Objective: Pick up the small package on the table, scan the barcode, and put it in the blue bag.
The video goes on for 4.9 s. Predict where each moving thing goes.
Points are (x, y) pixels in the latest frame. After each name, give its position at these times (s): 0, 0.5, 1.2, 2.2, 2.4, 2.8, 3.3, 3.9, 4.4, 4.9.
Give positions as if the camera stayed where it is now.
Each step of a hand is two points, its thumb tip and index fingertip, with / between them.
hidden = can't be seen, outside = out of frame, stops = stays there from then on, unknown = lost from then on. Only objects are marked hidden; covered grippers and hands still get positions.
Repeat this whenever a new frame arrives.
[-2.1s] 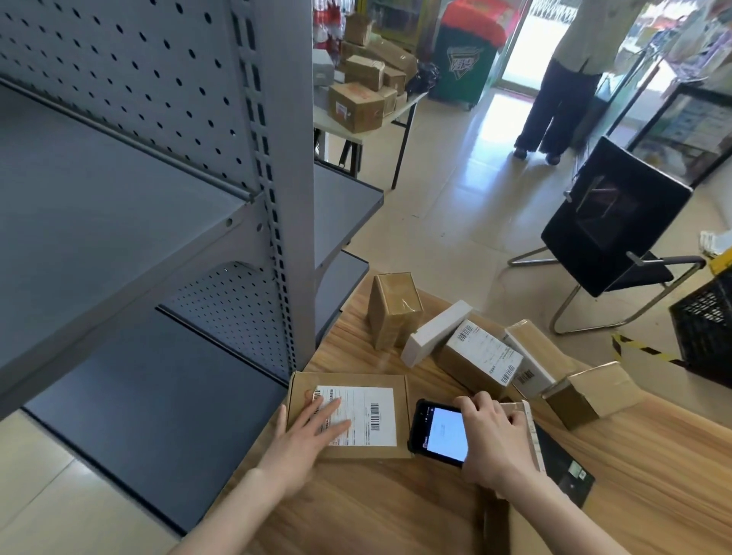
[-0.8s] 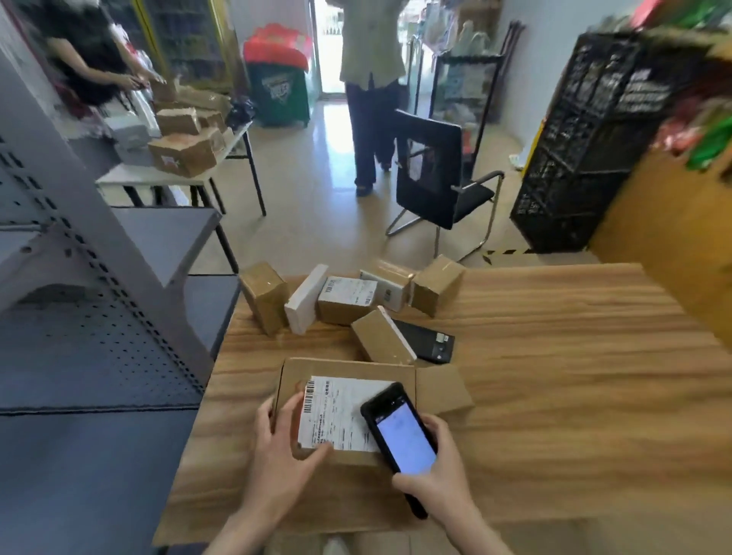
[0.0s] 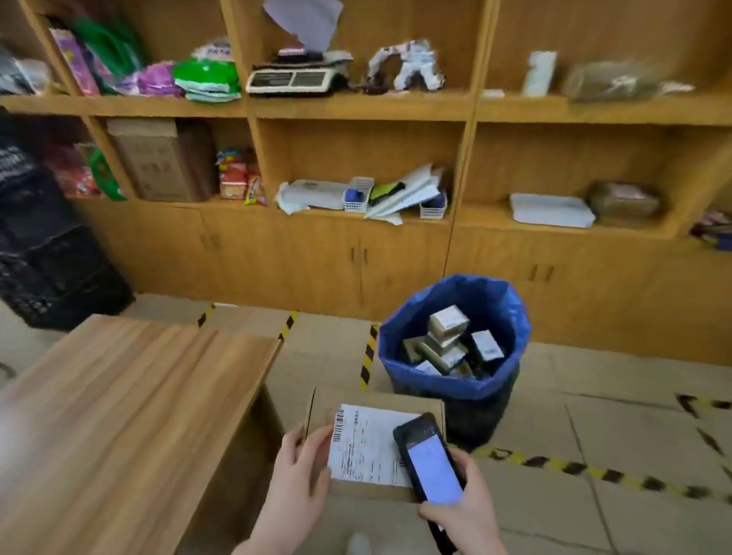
black handheld barcode scanner: (431, 469) (483, 345) (490, 328) (484, 350) (478, 344) (431, 339) (258, 351) outside outside outside
wide flat cardboard box with label: (374, 446) (443, 329) (465, 333) (473, 363) stops
left hand: (328, 469)/(330, 424) (418, 340)/(419, 314) (453, 343)/(442, 331) (450, 367)/(442, 353) (443, 355)/(434, 341) (391, 349)/(381, 334) (182, 414)/(169, 391) outside outside outside
right hand: (415, 514)/(439, 453) (475, 362)/(486, 340) (498, 336)/(492, 323) (496, 357)/(485, 344) (490, 351)/(478, 338) (441, 350)/(429, 330) (276, 367)/(255, 342) (28, 492)/outside (16, 547)/outside outside

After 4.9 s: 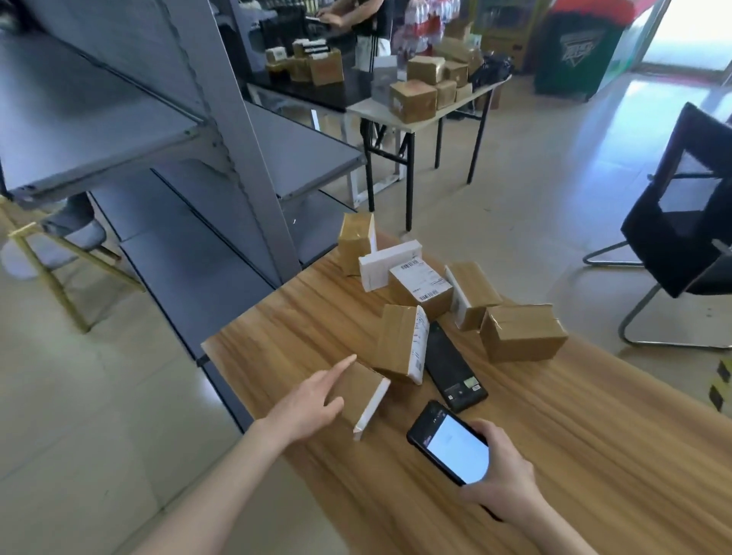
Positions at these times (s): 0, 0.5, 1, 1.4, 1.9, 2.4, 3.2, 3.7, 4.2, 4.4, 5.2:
black handheld barcode scanner: (454, 447) (410, 417) (380, 401) (357, 374) (384, 404) outside hidden hidden hidden hidden hidden
small cardboard box with white label: (359, 397) (339, 381) (334, 397) (315, 382) (327, 393) outside hidden hidden hidden hidden hidden
left hand: (345, 398)/(358, 355) (329, 381)/(317, 334) (309, 422)/(310, 361) (289, 401)/(297, 340) (300, 412)/(311, 345) outside unknown
right hand: (455, 485)/(465, 418) (412, 449)/(420, 387) (384, 429)/(388, 366) (362, 397)/(360, 339) (388, 433)/(396, 363) outside unknown

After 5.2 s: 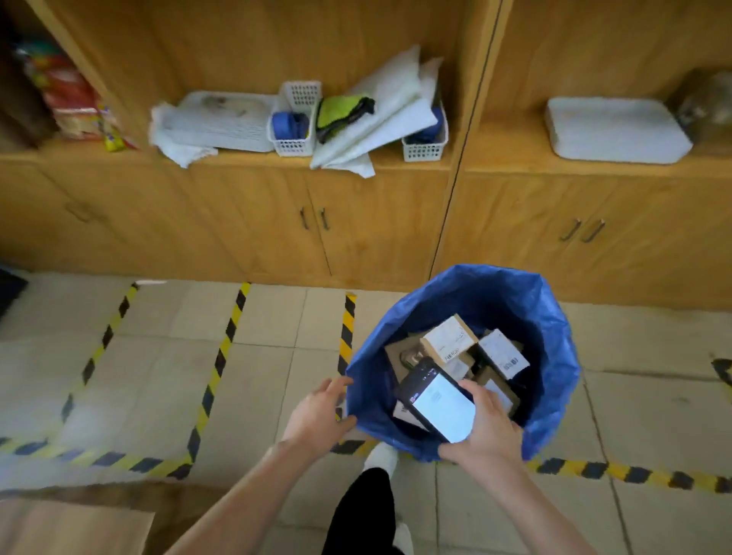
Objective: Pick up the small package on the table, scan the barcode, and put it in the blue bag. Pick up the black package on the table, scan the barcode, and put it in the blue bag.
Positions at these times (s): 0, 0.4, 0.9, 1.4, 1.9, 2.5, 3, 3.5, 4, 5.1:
black handheld barcode scanner: (439, 404) (225, 476) outside outside outside outside outside outside outside outside
left hand: (352, 416)/(352, 378) (124, 547)/(102, 497) outside unknown
right hand: (437, 445)/(455, 379) (234, 534)/(236, 430) outside unknown

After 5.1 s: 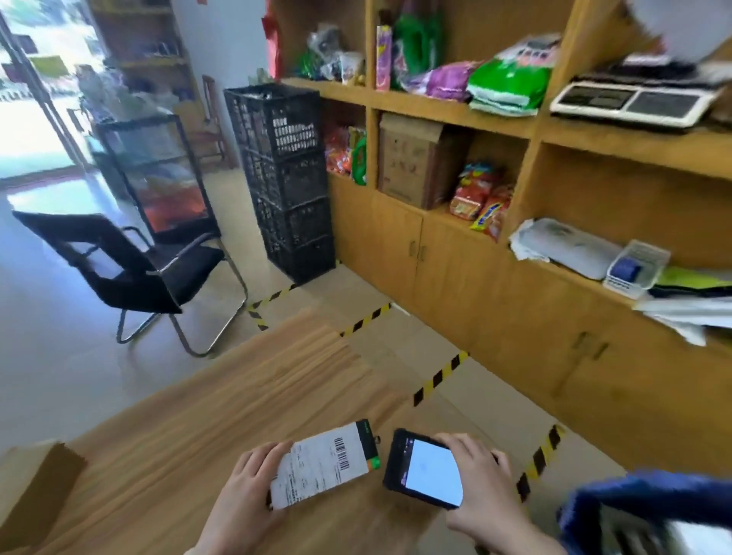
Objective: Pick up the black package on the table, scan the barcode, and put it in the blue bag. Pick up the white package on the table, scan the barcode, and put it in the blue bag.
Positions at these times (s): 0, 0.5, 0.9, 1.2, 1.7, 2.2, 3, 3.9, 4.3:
black handheld barcode scanner: (428, 471) outside outside outside outside outside hidden outside outside
slim black package with green corner: (324, 465) (604, 490) outside outside outside outside hidden hidden hidden
left hand: (291, 516)/(291, 452) (574, 496)/(573, 439) outside/(710, 520) outside/(703, 549) outside outside outside unknown
right hand: (433, 508)/(430, 431) outside outside outside outside outside unknown

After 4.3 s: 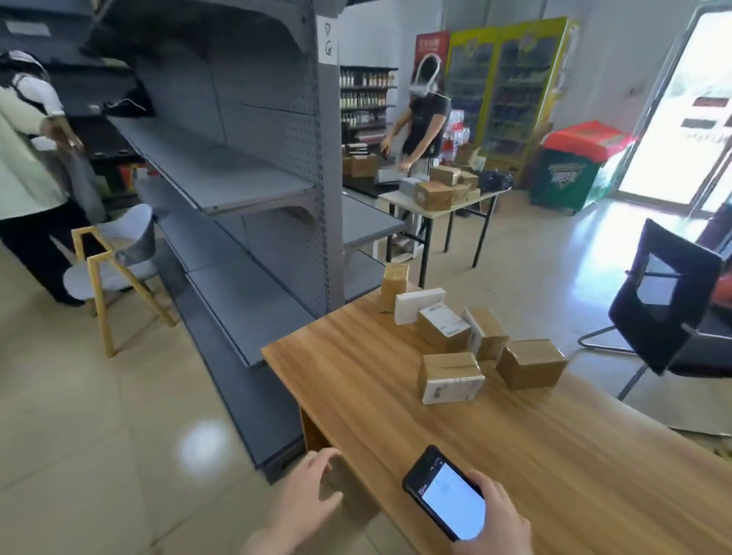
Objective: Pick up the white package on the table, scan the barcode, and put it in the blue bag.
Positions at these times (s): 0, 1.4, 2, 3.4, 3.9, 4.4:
black handheld barcode scanner: (448, 496) (498, 405) (503, 423) outside hidden hidden
taped cardboard box with white label: (451, 378) (455, 372) (461, 390) outside hidden hidden
left hand: (346, 492)/(346, 455) (449, 370)/(446, 349) (445, 378)/(482, 368) outside unknown
right hand: (445, 517)/(468, 455) (486, 421)/(515, 397) (489, 440)/(520, 415) outside unknown

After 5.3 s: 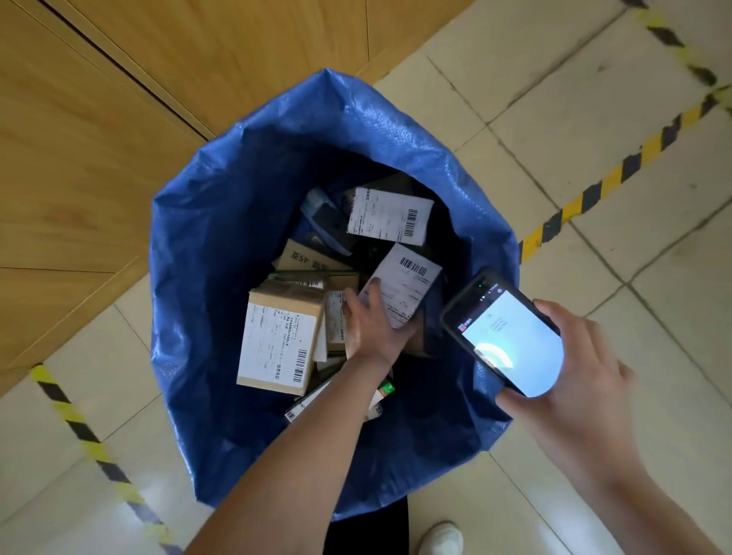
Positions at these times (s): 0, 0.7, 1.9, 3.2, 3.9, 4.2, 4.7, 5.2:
black handheld barcode scanner: (507, 338) (631, 488) hidden hidden hidden hidden hidden hidden
taped cardboard box with white label: (401, 286) (403, 306) hidden hidden hidden hidden hidden hidden
left hand: (418, 318)/(377, 280) (427, 383)/(415, 354) unknown
right hand: (504, 397)/(530, 311) outside/(686, 460) unknown

